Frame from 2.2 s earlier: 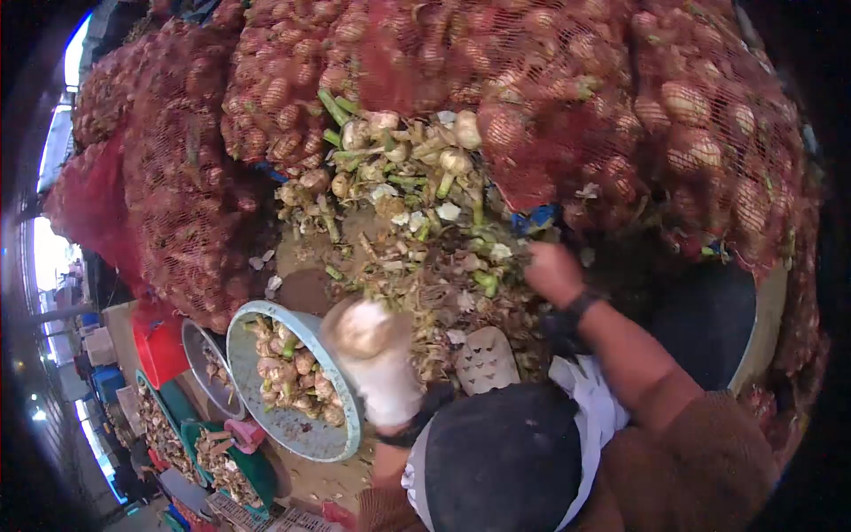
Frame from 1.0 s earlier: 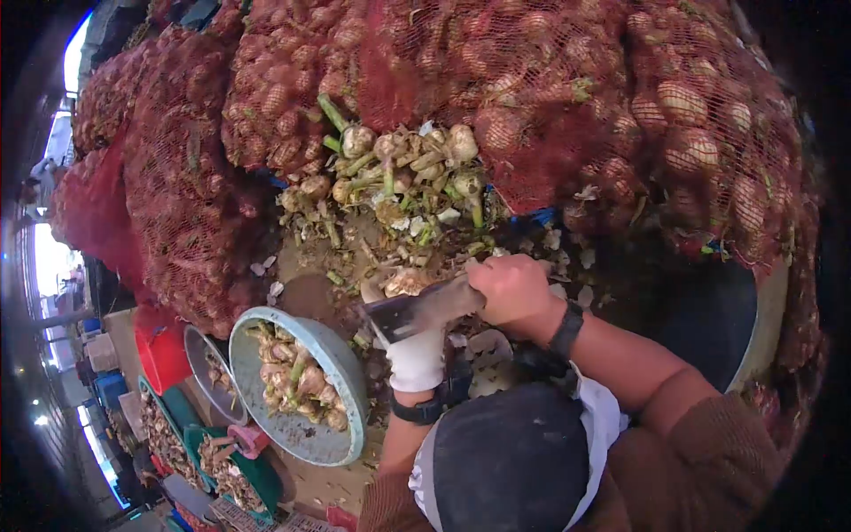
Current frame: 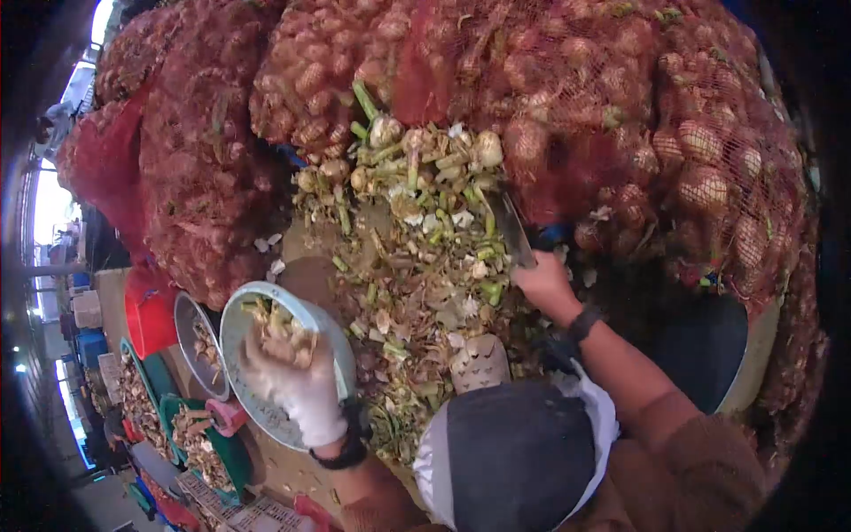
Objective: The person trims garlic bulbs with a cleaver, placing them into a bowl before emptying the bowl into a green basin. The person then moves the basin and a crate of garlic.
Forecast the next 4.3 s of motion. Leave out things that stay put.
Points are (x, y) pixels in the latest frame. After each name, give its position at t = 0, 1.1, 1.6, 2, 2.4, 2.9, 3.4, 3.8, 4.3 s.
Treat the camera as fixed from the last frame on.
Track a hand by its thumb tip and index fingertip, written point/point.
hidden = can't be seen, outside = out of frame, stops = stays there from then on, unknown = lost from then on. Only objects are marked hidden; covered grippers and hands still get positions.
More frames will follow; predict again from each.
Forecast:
steel cleaver: (509, 227) (450, 306) (412, 320) (468, 278) (444, 306) (451, 260) (531, 202) (471, 262) (433, 309)
garlic bulb: hidden (433, 280) (406, 289) (400, 294) (411, 293) (444, 314) hidden hidden hidden
garlic bulb: hidden hidden hidden hidden hidden hidden (463, 151) (451, 233) (420, 278)
left hand: (316, 327)/(267, 315) (458, 294)/(412, 265) (418, 287)/(387, 268) (433, 300)/(386, 272) (409, 306)/(399, 287) (454, 323)/(442, 285) (466, 191)/(458, 141) (467, 247)/(425, 206) (399, 280)/(397, 258)
right hand: (512, 270)/(515, 265) (507, 291)/(513, 288) (475, 313)/(479, 308) (504, 299)/(510, 295) (494, 305)/(496, 300) (453, 286)/(454, 276) (527, 241)/(528, 233) (522, 260)/(532, 259) (490, 296)/(495, 289)

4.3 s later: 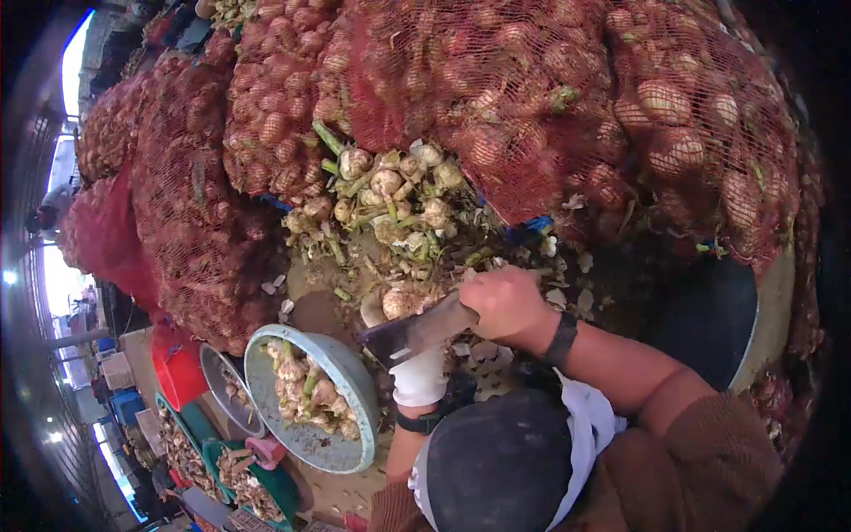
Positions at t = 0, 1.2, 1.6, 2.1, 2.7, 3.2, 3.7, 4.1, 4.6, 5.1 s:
steel cleaver: (420, 330) (495, 220) (411, 327) (430, 225) (467, 226) (409, 320) (461, 267) (411, 315) (471, 239) (412, 332)
garlic bulb: hidden (448, 221) (395, 300) (428, 324) hidden hidden hidden hidden hidden hidden
garlic bulb: hidden (394, 213) (394, 213) (394, 213) (394, 213) (384, 299) (387, 325) (398, 325) hidden hidden
garlic bulb: hidden hidden hidden hidden hidden hidden hidden hidden (410, 234) (401, 304)
left hand: (386, 308)/(381, 286) (455, 237)/(433, 207) (408, 304)/(381, 291) (448, 325)/(393, 284) (362, 253)/(334, 238) (416, 307)/(367, 283) (425, 314)/(375, 300) (417, 331)/(407, 311) (425, 241)/(402, 228) (409, 312)/(381, 292)
right hand: (474, 308)/(476, 301) (518, 257)/(524, 250) (467, 311)/(470, 307) (436, 289)/(436, 284) (485, 270)/(486, 262) (465, 303)/(471, 301) (482, 288)/(487, 283) (449, 306)/(458, 294) (490, 278)/(495, 270) (466, 316)/(469, 310)

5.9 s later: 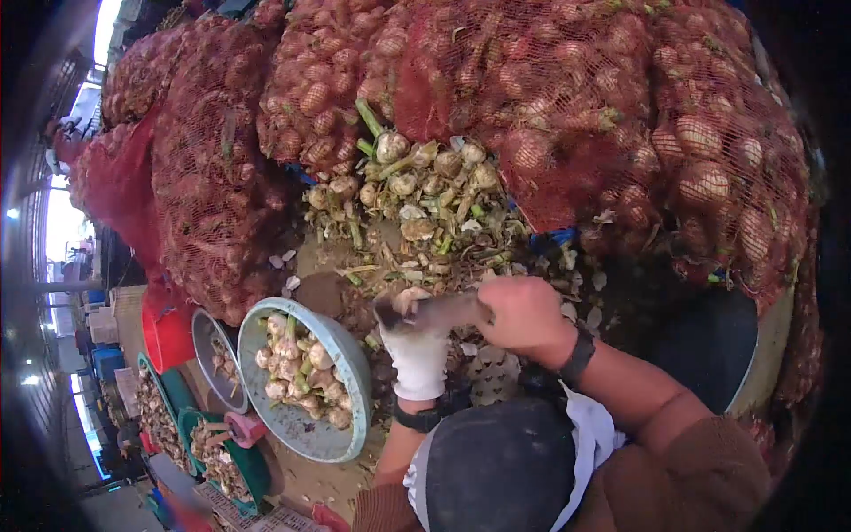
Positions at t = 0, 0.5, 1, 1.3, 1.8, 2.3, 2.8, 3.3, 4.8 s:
steel cleaver: (432, 313) (472, 225) (514, 229) (546, 211) (444, 301) (453, 320) (450, 312) (447, 297) (466, 290)
garlic bulb: (412, 302) (456, 309) (303, 339) hidden hidden hidden hidden hidden hidden
garlic bulb: hidden hidden (448, 163) (469, 153) (427, 272) (433, 300) (414, 309) (439, 314) hidden
garlic bulb: hidden hidden hidden hidden (481, 185) (481, 185) (481, 185) (481, 185) (427, 317)
left hand: (436, 307)/(407, 289) (469, 315)/(427, 271) (319, 321)/(294, 299) (487, 166)/(455, 139) (450, 295)/(420, 264) (454, 317)/(415, 286) (441, 314)/(414, 294) (447, 323)/(430, 295) (445, 325)/(404, 300)
right hand: (479, 309)/(491, 302) (467, 297)/(465, 287) (521, 277)/(525, 272) (535, 261)/(536, 252) (501, 297)/(509, 290) (504, 301)/(508, 297) (496, 308)/(505, 303) (467, 301)/(468, 289) (524, 300)/(525, 296)

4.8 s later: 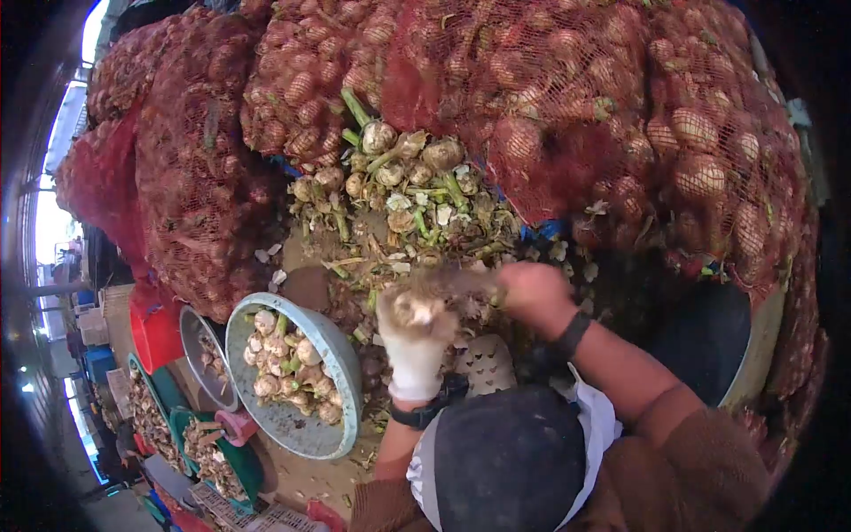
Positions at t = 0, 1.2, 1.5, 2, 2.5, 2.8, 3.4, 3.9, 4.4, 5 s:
steel cleaver: (455, 282) (441, 212) (433, 269) (523, 210) (418, 312) (437, 319) (447, 211) (498, 214) (462, 267) (433, 307)
garlic bulb: (416, 311) (440, 318) (373, 325) hidden hidden hidden hidden hidden hidden hidden
garlic bulb: (441, 154) (441, 154) (441, 154) (443, 150) (408, 276) (427, 287) (458, 330) (283, 359) hidden hidden
garlic bulb: hidden hidden hidden hidden hidden hidden hidden hidden (446, 238) (425, 280)
left hand: (434, 319)/(392, 293) (451, 328)/(403, 275) (381, 331)/(371, 314) (458, 170)/(418, 146) (442, 291)/(381, 256) (465, 308)/(406, 269) (450, 343)/(413, 288) (356, 289)/(326, 258) (472, 253)/(432, 222) (439, 288)/(419, 274)
right hand: (514, 292)/(516, 288) (435, 288)/(426, 280) (482, 287)/(491, 280) (524, 258)/(525, 253) (480, 298)/(486, 293) (489, 299)/(492, 296) (442, 308)/(435, 292) (512, 263)/(515, 253) (509, 270)/(517, 265) (487, 288)/(492, 288)

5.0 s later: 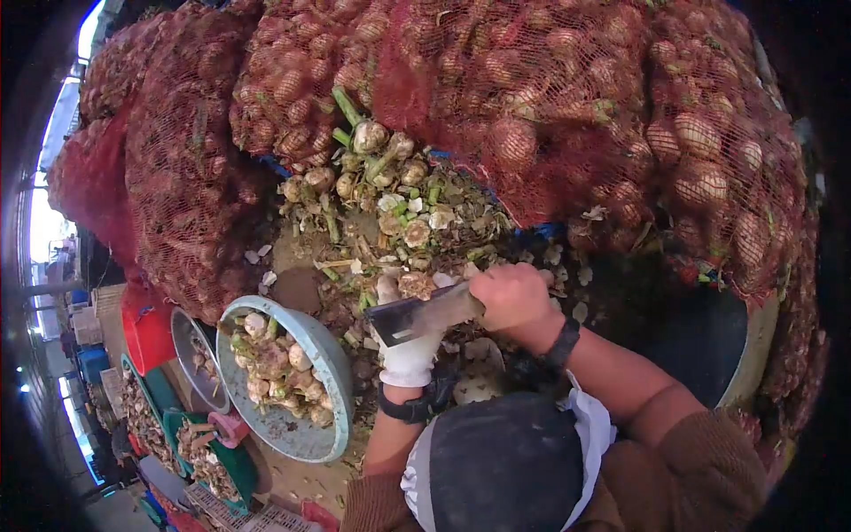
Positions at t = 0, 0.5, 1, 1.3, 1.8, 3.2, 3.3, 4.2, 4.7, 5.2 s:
steel cleaver: (424, 314) (443, 212) (474, 223) (512, 227) (413, 317) (475, 223) (487, 226) (453, 202) (406, 331) (454, 284)
garlic bulb: (416, 286) (441, 327) hidden hidden hidden hidden hidden hidden hidden hidden
garlic bulb: (400, 145) (400, 145) (400, 145) (416, 159) (407, 287) hidden hidden hidden hidden hidden
garlic bulb: hidden hidden hidden hidden (381, 179) (381, 179) (375, 179) (414, 285) (408, 299) (403, 314)
left hand: (430, 294)/(410, 279) (451, 324)/(429, 280) (350, 232)/(327, 207) (433, 176)/(402, 159) (407, 293)/(383, 267) (322, 207)/(306, 209) (361, 160)/(347, 170) (430, 322)/(393, 277) (425, 310)/(384, 283) (425, 321)/(389, 292)
right hand: (479, 295)/(485, 295) (430, 288)/(431, 278) (489, 268)/(493, 258) (517, 272)/(521, 262) (474, 309)/(479, 302) (485, 270)/(487, 263) (493, 273)/(495, 265) (435, 281)/(431, 267) (466, 314)/(470, 309) (493, 291)/(493, 285)

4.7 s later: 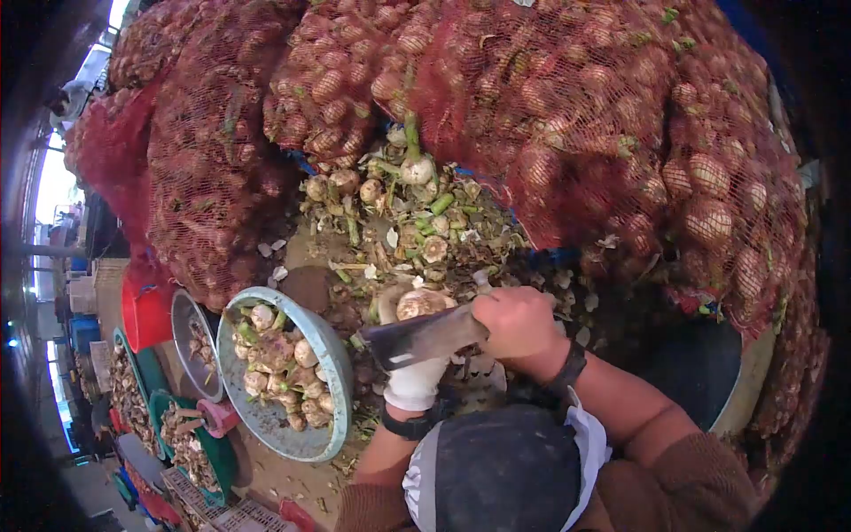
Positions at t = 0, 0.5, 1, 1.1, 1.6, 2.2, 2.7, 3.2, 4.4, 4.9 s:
steel cleaver: (423, 336) (470, 297) (495, 279) (492, 261) (475, 284) (435, 321) (430, 338) (411, 349) (517, 247) (531, 279)
garlic bulb: (424, 307) (420, 321) (263, 301) (285, 295) hidden hidden hidden hidden hidden hidden
garlic bulb with thick green stalk: (418, 169) (418, 169) (418, 169) (418, 169) (435, 279) (414, 289) (417, 306) (406, 307) (293, 312) hidden
left hand: (443, 318)/(404, 289) (444, 327)/(412, 296) (323, 258)/(262, 248) (386, 183)/(360, 174) (458, 284)/(439, 275) (454, 322)/(408, 273) (446, 326)/(405, 286) (437, 327)/(389, 283) (327, 309)/(268, 295) (315, 202)/(308, 175)
right hand: (483, 325)/(487, 320) (506, 307)/(507, 301) (502, 300)/(511, 290) (504, 296)/(515, 287) (497, 299)/(506, 293) (473, 320)/(485, 312) (485, 325)/(490, 321) (466, 336)/(472, 331) (520, 292)/(519, 282) (530, 315)/(533, 304)

